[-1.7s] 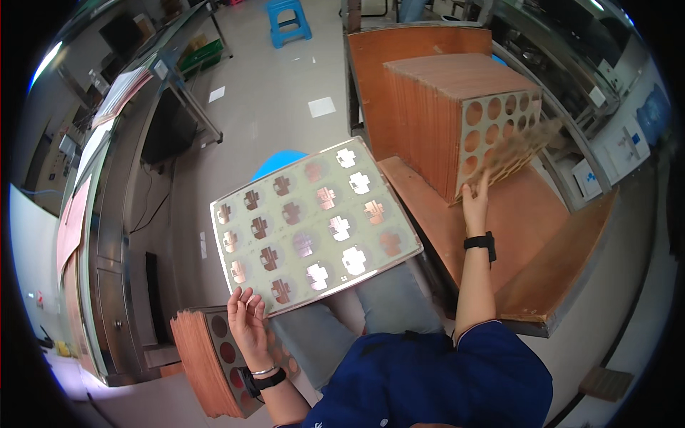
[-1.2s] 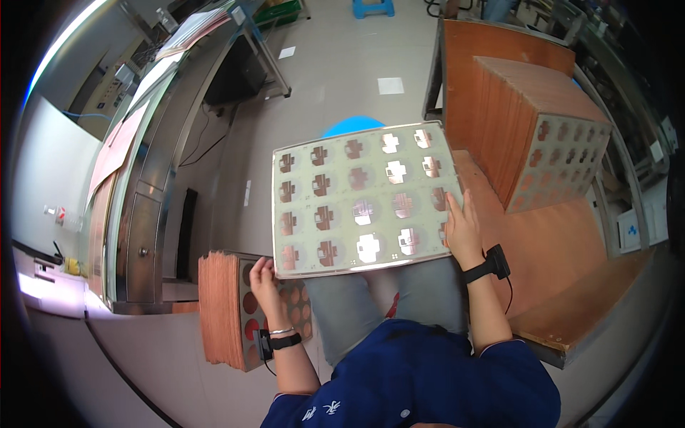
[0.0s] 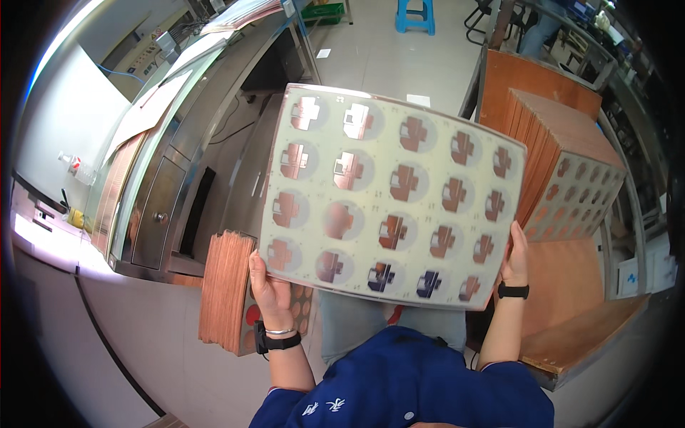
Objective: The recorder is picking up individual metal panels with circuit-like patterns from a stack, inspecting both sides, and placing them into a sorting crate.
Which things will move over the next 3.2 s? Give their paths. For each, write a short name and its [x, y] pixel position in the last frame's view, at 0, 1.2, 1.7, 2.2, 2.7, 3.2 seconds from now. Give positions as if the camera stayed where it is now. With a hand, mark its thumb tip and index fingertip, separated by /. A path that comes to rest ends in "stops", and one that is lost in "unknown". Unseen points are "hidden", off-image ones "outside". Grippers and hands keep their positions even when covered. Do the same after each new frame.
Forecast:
pale green panel with copper patterns: [394, 198] [385, 206] [378, 154] [401, 206] [401, 212] [393, 200]
left hand: [256, 257]/[264, 248] [292, 244]/[301, 234] [259, 240]/[260, 225] [294, 233]/[301, 211] [299, 238]/[304, 219] [302, 249]/[300, 228]
right hand: [514, 223]/[505, 210] [501, 209]/[489, 195] [520, 198]/[522, 182] [510, 190]/[506, 177] [505, 186]/[491, 170] [491, 201]/[489, 185]

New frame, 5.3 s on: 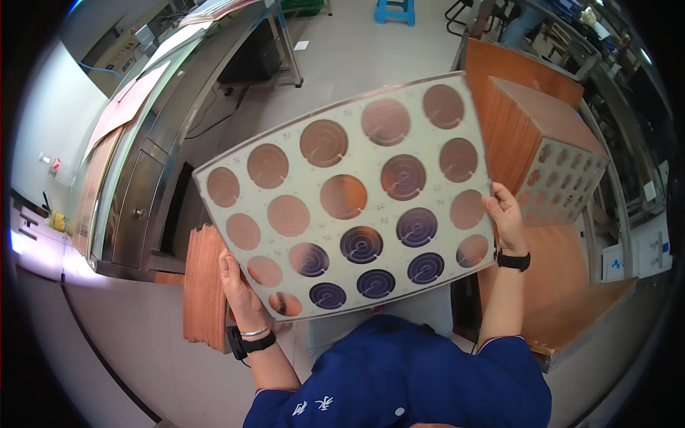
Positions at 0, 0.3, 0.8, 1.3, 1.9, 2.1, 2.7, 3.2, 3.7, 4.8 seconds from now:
pale green panel with copper patterns: [359, 201] [377, 254] [362, 226] [380, 181] [596, 233] [580, 247] [558, 185] [558, 183] [546, 185] [540, 191]
left hand: [229, 258]/[234, 249] [223, 255]/[220, 233] [239, 250]/[232, 227] [263, 241]/[264, 218] [267, 245]/[271, 229] [272, 240]/[274, 224] [274, 243]/[275, 228] [281, 237]/[283, 226] [284, 248]/[287, 243] [283, 248]/[290, 243]
right hand: [489, 197]/[482, 183] [504, 193]/[507, 179] [496, 190]/[473, 181] [497, 214]/[483, 202] [587, 271]/[586, 261] [570, 266]/[568, 262] [501, 202]/[527, 194] [529, 200]/[540, 199] [573, 193]/[580, 197] [580, 201]/[585, 206]

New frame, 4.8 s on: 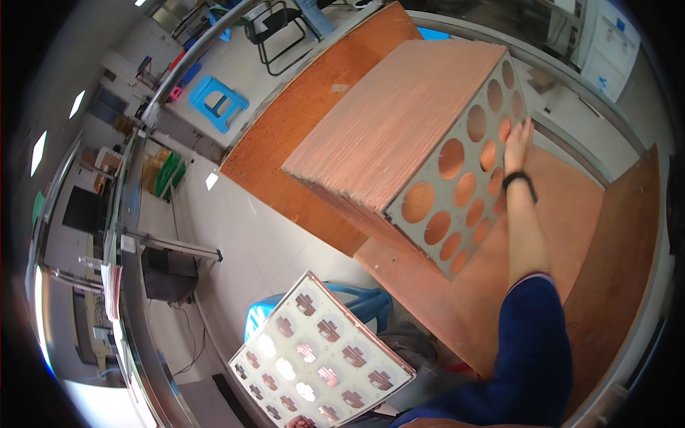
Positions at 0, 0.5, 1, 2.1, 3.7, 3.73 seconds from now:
pale green panel with copper patterns: [466, 171] [476, 167] [459, 209] stops
pale green panel with copper patterns: [314, 358] [314, 358] [314, 358] [310, 364] [312, 398] [311, 399]
left hand: [300, 423]/[301, 418] [303, 421]/[305, 417] outside outside/[297, 424] outside outside
right hand: [518, 123]/[528, 117] [482, 196]/[491, 183] [377, 293]/[370, 274] [379, 335]/[366, 322] [375, 338]/[367, 333] [376, 338]/[367, 333]

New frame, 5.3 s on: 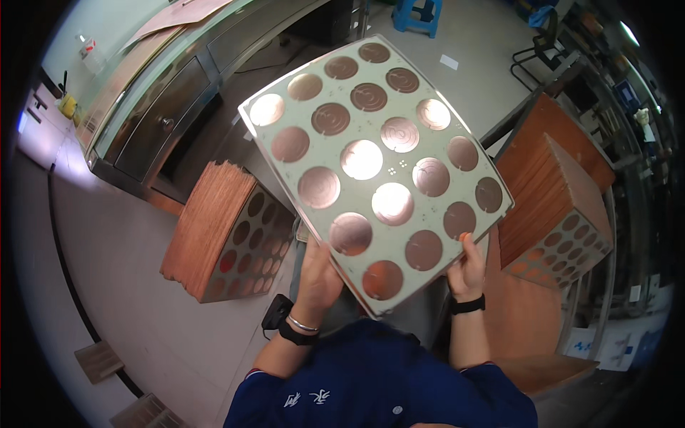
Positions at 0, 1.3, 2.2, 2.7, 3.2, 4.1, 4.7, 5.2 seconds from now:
pale green panel with copper patterns: [380, 169] [410, 161] [396, 197] [394, 203] [405, 233] [391, 229] [604, 208] [564, 321]
left hand: [325, 242]/[328, 213] [315, 244]/[327, 219] [265, 237]/[271, 226] [236, 233]/[249, 227] [248, 220]/[253, 191] [249, 232]/[265, 214] [271, 222]/[283, 201] [279, 216]/[289, 195]
right hand: [471, 235]/[462, 227] [477, 228]/[471, 218] [523, 237]/[517, 219] [512, 231]/[510, 219] [509, 226]/[501, 213] [494, 229]/[479, 225] [582, 306]/[583, 288] [545, 333]/[543, 329]

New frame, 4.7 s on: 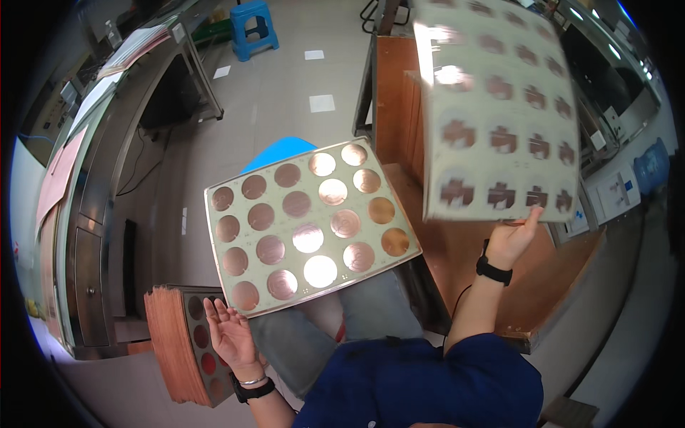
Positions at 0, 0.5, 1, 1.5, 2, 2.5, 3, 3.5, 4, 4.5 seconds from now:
pale green panel with copper patterns: [498, 107] [535, 229] [509, 197] [498, 159] stops
pale green panel with copper patterns: [307, 224] [307, 224] [307, 224] [304, 225] [302, 226] [293, 223] [297, 229] [272, 278] [271, 279] [243, 225]
left hand: [208, 321]/[205, 300] [209, 314]/[204, 293] [212, 312]/[206, 293] [197, 306]/[196, 295] [222, 283]/[222, 280] [213, 286]/[217, 284] [215, 308]/[223, 306] [197, 331]/[188, 323] [187, 318]/[175, 298] [227, 312]/[227, 284]
right hand: [542, 209]/[532, 190] [527, 246]/[523, 241] [484, 206]/[505, 203] [406, 211]/[405, 193] [393, 220]/[391, 201] [394, 219]/[394, 199] [422, 187]/[410, 190] [472, 174]/[465, 163] [447, 177]/[418, 165] [390, 210]/[375, 197]

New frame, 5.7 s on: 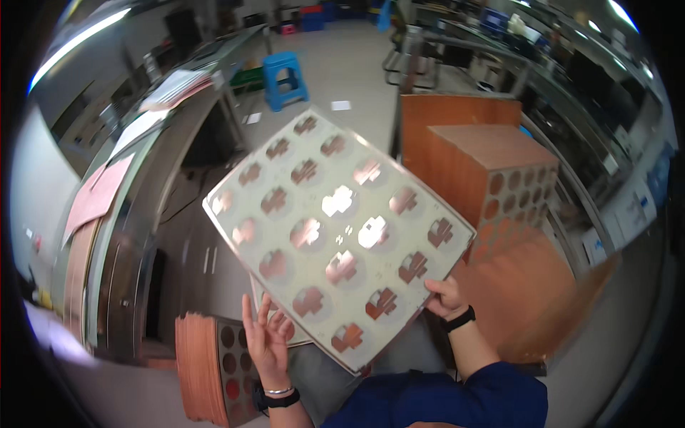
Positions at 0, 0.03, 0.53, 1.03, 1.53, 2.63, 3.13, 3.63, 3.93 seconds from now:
pale green panel with copper patterns: [336, 235] [353, 225] [571, 230] [531, 236] [518, 198] [509, 206] stops
pale green panel with copper patterns: [280, 321] [280, 321] [280, 321] [280, 321] [280, 321] [307, 276] [320, 270] [332, 265] [328, 267]
left hand: [256, 322]/[249, 296] [259, 323]/[252, 297] [267, 331]/[268, 317] [275, 326]/[277, 314] [259, 336]/[262, 326] [258, 317]/[259, 320] [251, 316]/[257, 322] [249, 322]/[255, 328] [243, 333]/[249, 338]
right hand: [428, 285]/[420, 260] [436, 280]/[430, 255] [535, 254]/[539, 246] [504, 248]/[521, 244] [484, 228]/[496, 215] [426, 258]/[426, 242] [427, 256]/[425, 244] [453, 241]/[443, 234] [454, 236]/[442, 237]

